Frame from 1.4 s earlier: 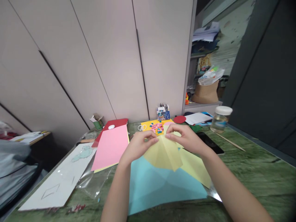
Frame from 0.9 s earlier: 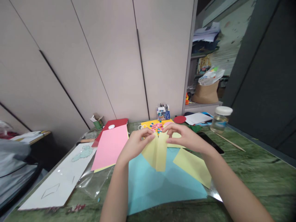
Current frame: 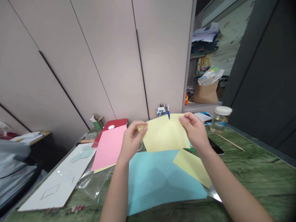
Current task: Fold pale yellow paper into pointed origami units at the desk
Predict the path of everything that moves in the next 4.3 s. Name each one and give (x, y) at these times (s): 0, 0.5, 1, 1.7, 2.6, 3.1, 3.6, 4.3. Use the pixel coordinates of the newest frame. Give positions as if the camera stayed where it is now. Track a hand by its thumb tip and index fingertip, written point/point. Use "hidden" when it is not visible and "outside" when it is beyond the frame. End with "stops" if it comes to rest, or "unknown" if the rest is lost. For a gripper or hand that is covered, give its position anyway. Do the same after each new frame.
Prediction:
pale yellow paper square with diagonal crease: (156, 133) (155, 131) (153, 126) (150, 121) (150, 119) (149, 115) (146, 113) (145, 115)
narrow pale yellow paper strip: (176, 128) (176, 124) (175, 119) (177, 116) (176, 115) (179, 114) stops
left hand: (146, 128)/(147, 126) (143, 127)/(145, 128) (146, 130)/(149, 126) (147, 132)/(146, 118) (145, 129)/(144, 118) (147, 129)/(145, 118) (145, 129)/(142, 117) (142, 128)/(141, 119)
right hand: (180, 117)/(181, 121) (183, 116)/(183, 119) (176, 123)/(174, 118) (175, 122)/(176, 124) (173, 126)/(173, 117) (174, 122)/(175, 120) (174, 121)/(176, 125) (184, 117)/(184, 118)

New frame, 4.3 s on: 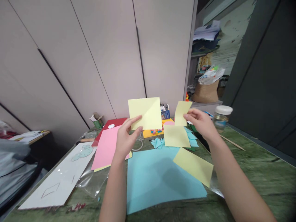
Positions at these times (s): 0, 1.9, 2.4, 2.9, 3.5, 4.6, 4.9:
pale yellow paper square with diagonal crease: (145, 113) (148, 143) stops
narrow pale yellow paper strip: (182, 113) (196, 127) stops
pale yellow rectangular paper sheet: (193, 165) (191, 168) (170, 154) (163, 140) (162, 137) (162, 146) (165, 128)
left hand: (142, 127)/(141, 117) (142, 138)/(142, 130) (151, 139)/(146, 121) (154, 135)/(149, 117) (151, 131)/(146, 118) (156, 139)/(158, 130) (150, 131)/(149, 120)
right hand: (184, 116)/(185, 117) (175, 148)/(175, 145) (168, 139)/(165, 139) (176, 120)/(176, 120) (180, 122)/(174, 112) (172, 135)/(171, 134) (178, 121)/(179, 124)

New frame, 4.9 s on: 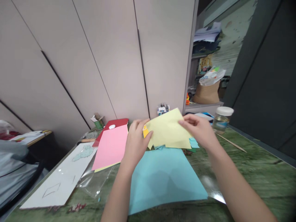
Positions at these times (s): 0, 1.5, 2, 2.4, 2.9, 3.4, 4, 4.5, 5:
pale yellow rectangular paper sheet: (166, 128) (171, 129) (172, 128) (174, 127) (176, 125) (179, 122) (174, 119) (176, 118) (179, 116)
left hand: (151, 132)/(150, 121) (167, 145)/(169, 125) (167, 146)/(171, 126) (169, 145)/(172, 125) (174, 148)/(177, 131) (179, 148)/(179, 129) (173, 138)/(170, 123) (171, 136)/(172, 124) (173, 138)/(175, 127)
right hand: (178, 122)/(180, 125) (185, 136)/(183, 134) (177, 134)/(176, 134) (174, 132)/(174, 133) (175, 128)/(173, 129) (178, 125)/(176, 127) (183, 123)/(184, 107) (174, 128)/(173, 120) (177, 125)/(177, 119)

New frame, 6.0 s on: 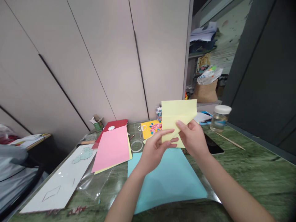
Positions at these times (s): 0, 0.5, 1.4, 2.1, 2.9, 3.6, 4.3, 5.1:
pale yellow rectangular paper sheet: (176, 118) (175, 118) (169, 123) (161, 118) (161, 117) (161, 117) (152, 114) (147, 112)
left hand: (172, 141)/(174, 132) (170, 144)/(173, 133) (165, 142)/(166, 131) (163, 137)/(158, 122) (162, 138)/(157, 122) (162, 138)/(159, 124) (159, 135)/(152, 119) (159, 132)/(147, 116)
right hand: (177, 121)/(176, 115) (176, 122)/(175, 116) (174, 123)/(172, 117) (166, 134)/(164, 128) (166, 136)/(165, 128) (165, 135)/(165, 128) (162, 143)/(162, 132) (161, 144)/(160, 133)

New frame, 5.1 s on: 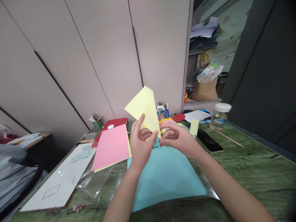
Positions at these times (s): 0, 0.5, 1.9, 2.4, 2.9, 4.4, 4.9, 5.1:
pale yellow rectangular paper sheet: (145, 109) (145, 109) (144, 109) (143, 107) (145, 107) (174, 115) stops
left hand: (157, 130)/(145, 114) (157, 130)/(144, 114) (158, 131)/(143, 115) (157, 131)/(142, 115) (158, 131)/(144, 114) (167, 146)/(168, 123) (168, 144)/(171, 129) (171, 146)/(174, 135)
right hand: (159, 142)/(158, 131) (159, 140)/(158, 129) (161, 136)/(163, 143) (161, 136)/(163, 143) (163, 133)/(165, 141) (172, 128)/(168, 125) (172, 125)/(170, 123) (172, 124)/(171, 121)

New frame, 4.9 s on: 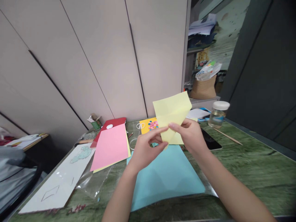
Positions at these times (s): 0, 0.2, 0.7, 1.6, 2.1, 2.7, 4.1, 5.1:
left hand: (166, 143)/(168, 128) (168, 145)/(171, 134) (169, 145)/(172, 136) (169, 145)/(171, 135) (168, 146)/(169, 123) (165, 139)/(162, 123) (165, 142)/(161, 120) (165, 142)/(166, 126)

